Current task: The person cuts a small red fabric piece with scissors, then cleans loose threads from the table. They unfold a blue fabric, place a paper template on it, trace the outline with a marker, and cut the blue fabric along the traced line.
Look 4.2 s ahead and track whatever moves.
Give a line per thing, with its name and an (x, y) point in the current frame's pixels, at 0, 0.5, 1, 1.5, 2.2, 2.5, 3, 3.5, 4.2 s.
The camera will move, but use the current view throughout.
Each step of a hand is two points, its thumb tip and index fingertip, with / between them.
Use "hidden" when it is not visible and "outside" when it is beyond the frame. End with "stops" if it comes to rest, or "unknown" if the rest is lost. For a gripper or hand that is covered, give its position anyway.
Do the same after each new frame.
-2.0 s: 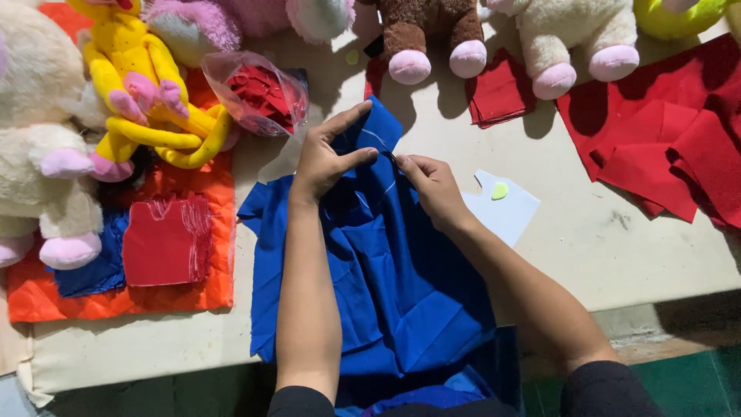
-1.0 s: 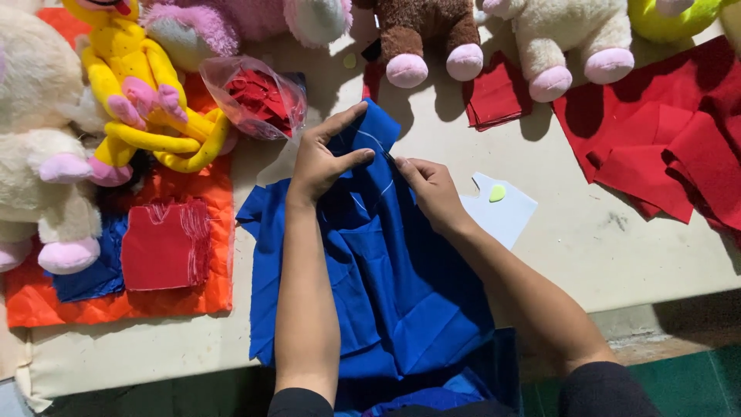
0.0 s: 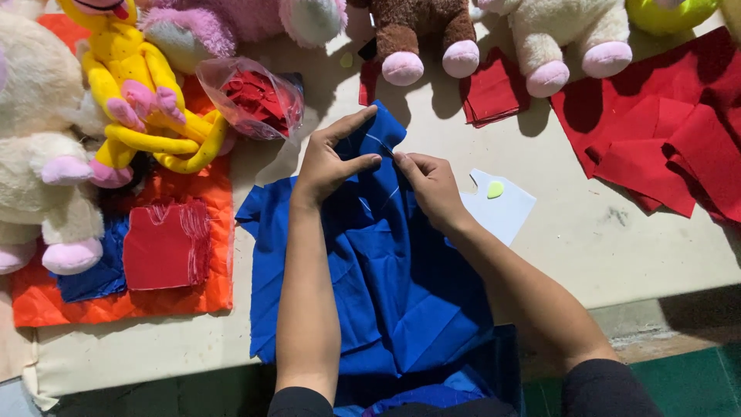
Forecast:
left hand: (386, 162)/(375, 108) (386, 166)/(379, 113) (383, 164)/(375, 111) (390, 167)/(382, 112) (393, 174)/(389, 118) (397, 179)/(395, 123) (398, 180)/(396, 122) (402, 180)/(400, 123) (396, 172)/(393, 122)
right hand: (397, 154)/(386, 173) (397, 150)/(391, 177) (403, 151)/(393, 171) (404, 148)/(401, 177) (405, 151)/(404, 178) (405, 153)/(403, 176) (406, 155)/(402, 176) (407, 154)/(399, 176) (405, 148)/(393, 166)

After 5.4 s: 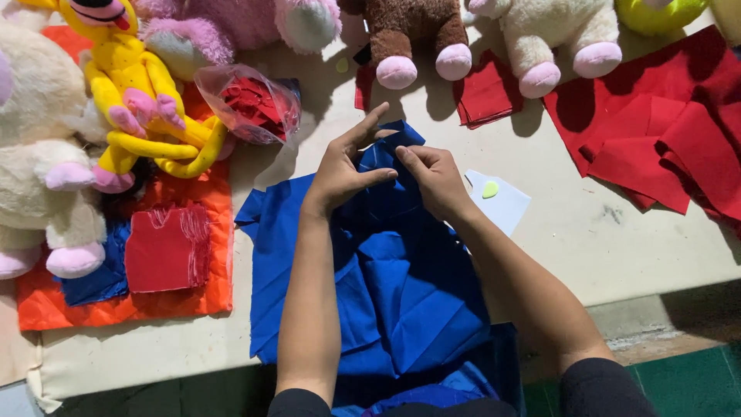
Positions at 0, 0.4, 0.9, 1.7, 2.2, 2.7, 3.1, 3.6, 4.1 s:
small black thread snips: (399, 153) (401, 152) (435, 124) (419, 143) (403, 122) (406, 123) (383, 137) (385, 140) (392, 136)
left hand: (400, 179)/(384, 102) (403, 179)/(388, 101) (375, 165)/(367, 126) (372, 132)/(370, 123) (368, 133)/(352, 110) (366, 140)/(368, 125) (344, 136)/(326, 109) (360, 136)/(346, 109) (356, 139)/(331, 100)
right hand: (401, 147)/(392, 169) (401, 144)/(399, 173) (416, 135)/(424, 124) (413, 145)/(409, 140) (402, 115)/(394, 134) (391, 126)/(389, 134) (391, 123)/(369, 139) (388, 130)/(379, 153) (370, 149)/(374, 129)

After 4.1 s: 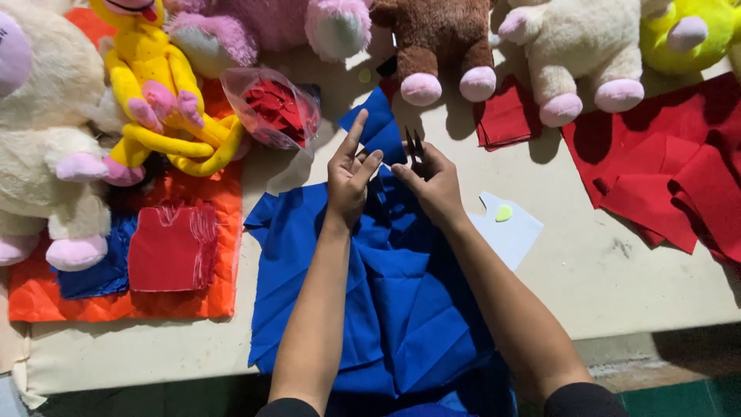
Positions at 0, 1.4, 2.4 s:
small black thread snips: (416, 154) (455, 140) (400, 168)
left hand: (380, 154)/(358, 113) (407, 185)/(417, 164) (391, 156)/(365, 107)
right hand: (392, 166)/(398, 145) (432, 146)/(439, 150) (403, 158)/(390, 173)

